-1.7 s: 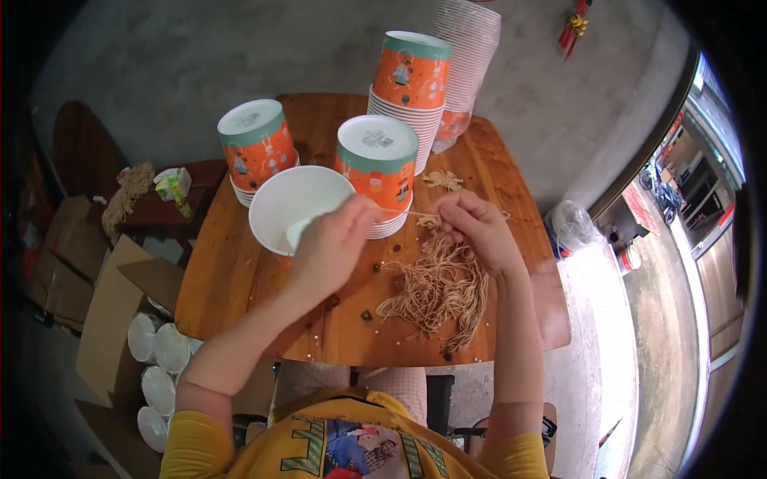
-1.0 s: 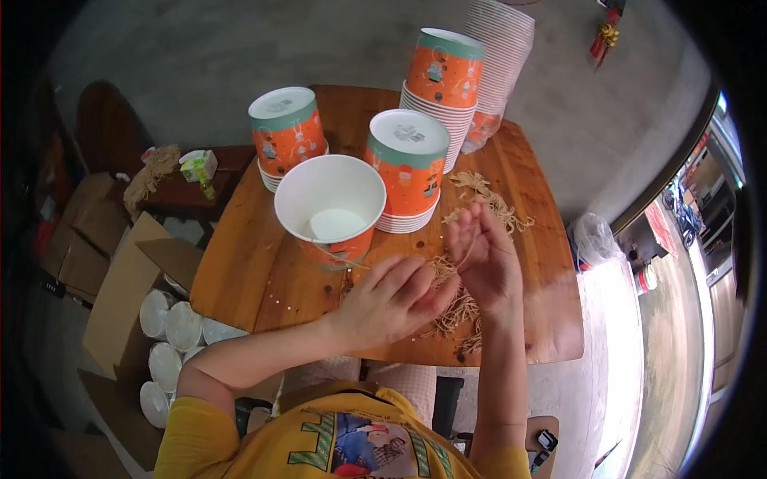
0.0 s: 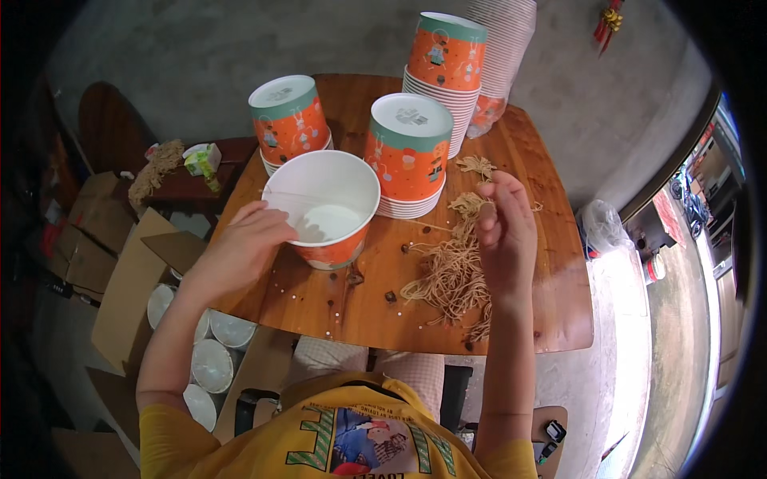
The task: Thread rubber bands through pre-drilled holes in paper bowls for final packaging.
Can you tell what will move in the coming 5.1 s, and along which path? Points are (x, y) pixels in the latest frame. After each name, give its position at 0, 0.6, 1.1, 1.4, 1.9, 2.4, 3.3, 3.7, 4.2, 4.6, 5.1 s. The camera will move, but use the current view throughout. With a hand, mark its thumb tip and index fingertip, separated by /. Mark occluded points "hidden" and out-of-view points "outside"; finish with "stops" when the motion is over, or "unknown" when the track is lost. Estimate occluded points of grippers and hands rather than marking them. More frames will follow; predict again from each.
orange and teal paper bowl: (322, 208) (305, 235) (294, 224) (294, 224) (294, 224) (297, 227) (318, 214) stops
tan elastic string: (389, 217) (338, 225) (335, 226) (327, 227) (324, 227) (324, 226) (355, 216) (354, 216) (336, 225) (328, 218) (327, 218)
left hand: (270, 243)/(290, 234) (293, 236)/(307, 202) (356, 257)/(361, 235) (369, 280)/(376, 255) (377, 269)/(376, 263) (303, 271)/(304, 252) (330, 271)/(341, 257) (328, 271)/(342, 255) (331, 267)/(344, 248) (330, 270)/(348, 239) (337, 245)/(349, 241)
right hand: (507, 187)/(499, 177) (404, 238)/(392, 229) (395, 255)/(389, 241) (396, 259)/(395, 245) (393, 262)/(395, 249) (362, 271)/(359, 273) (347, 288)/(353, 281) (348, 287)/(353, 279) (354, 269)/(358, 267) (356, 259)/(361, 258) (352, 256)/(358, 256)

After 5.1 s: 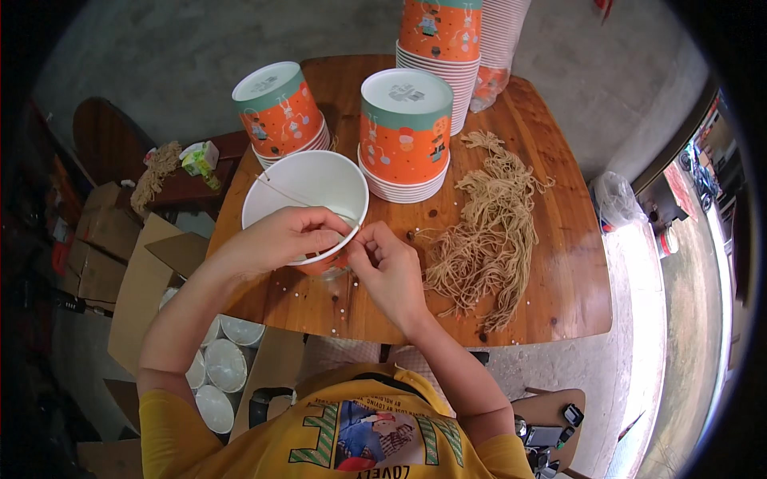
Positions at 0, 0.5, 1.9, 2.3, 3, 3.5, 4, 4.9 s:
orange and teal paper bowl: (307, 206) (302, 208) (324, 217) stops
tan elastic string: (324, 210) (312, 199) (345, 217) (301, 210) (340, 206) (344, 203) (344, 204) (330, 196)
left hand: (336, 239)/(349, 233) (346, 233)/(339, 240) (347, 217)/(347, 220) (367, 231)/(374, 222) (389, 242)/(396, 241) (394, 241)/(399, 239) (395, 240)/(401, 237) (384, 232)/(393, 219)
right hand: (354, 248)/(361, 248) (353, 247)/(358, 247) (373, 225)/(367, 215) (361, 217)/(360, 203) (412, 233)/(411, 222) (407, 263)/(413, 247) (398, 266)/(404, 251) (402, 247)/(401, 238)

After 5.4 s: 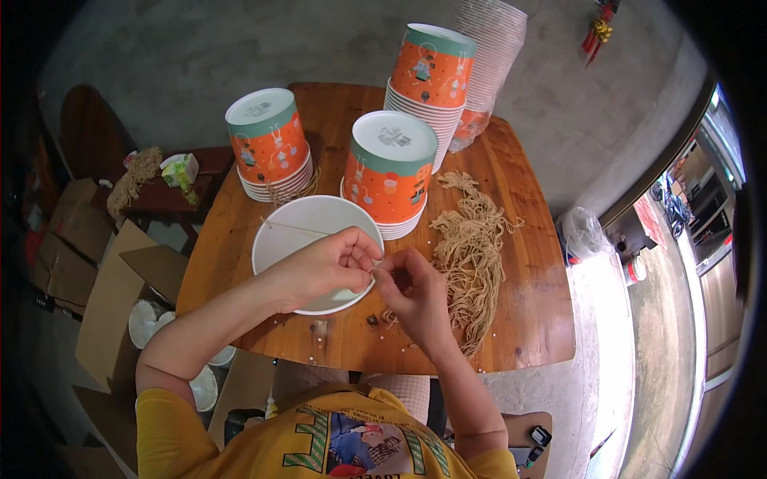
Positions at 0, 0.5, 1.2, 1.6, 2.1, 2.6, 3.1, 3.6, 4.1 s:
left hand: (369, 281)/(378, 260) (364, 287)/(370, 275) (365, 279)/(360, 272) (365, 291)/(365, 282) (361, 284)/(359, 274) (362, 280)/(358, 271) (367, 280)/(374, 252) stops

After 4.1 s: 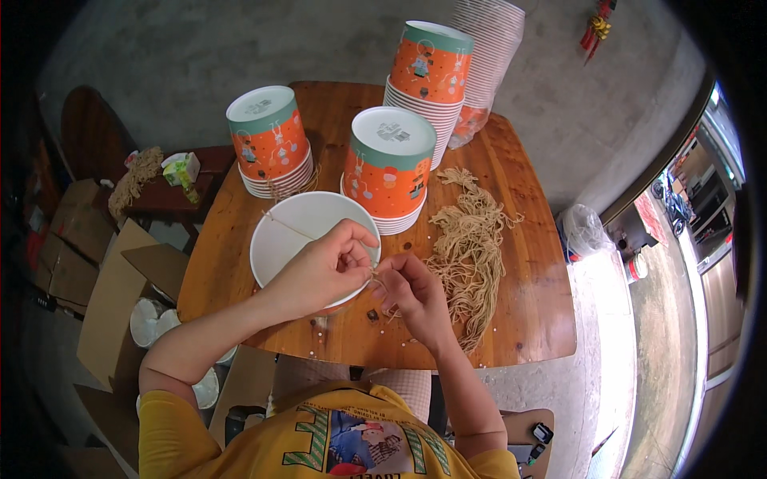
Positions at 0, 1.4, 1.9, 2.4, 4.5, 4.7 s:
orange and teal paper bowl: (314, 251) (314, 251) (314, 251) (314, 251) (278, 225) (279, 200)
tan elastic string: (316, 239) (350, 268) (347, 287) (324, 263) (276, 145) (277, 154)
left hand: (366, 273)/(371, 249) (345, 265)/(344, 260) (336, 288)/(333, 272) (303, 303)/(299, 296) (267, 262)/(256, 216) (256, 227)/(223, 150)
right hand: (386, 274)/(379, 272) (363, 308)/(366, 300) (358, 316)/(357, 305) (331, 331)/(328, 318) (360, 206)/(363, 220) (342, 137)/(334, 149)

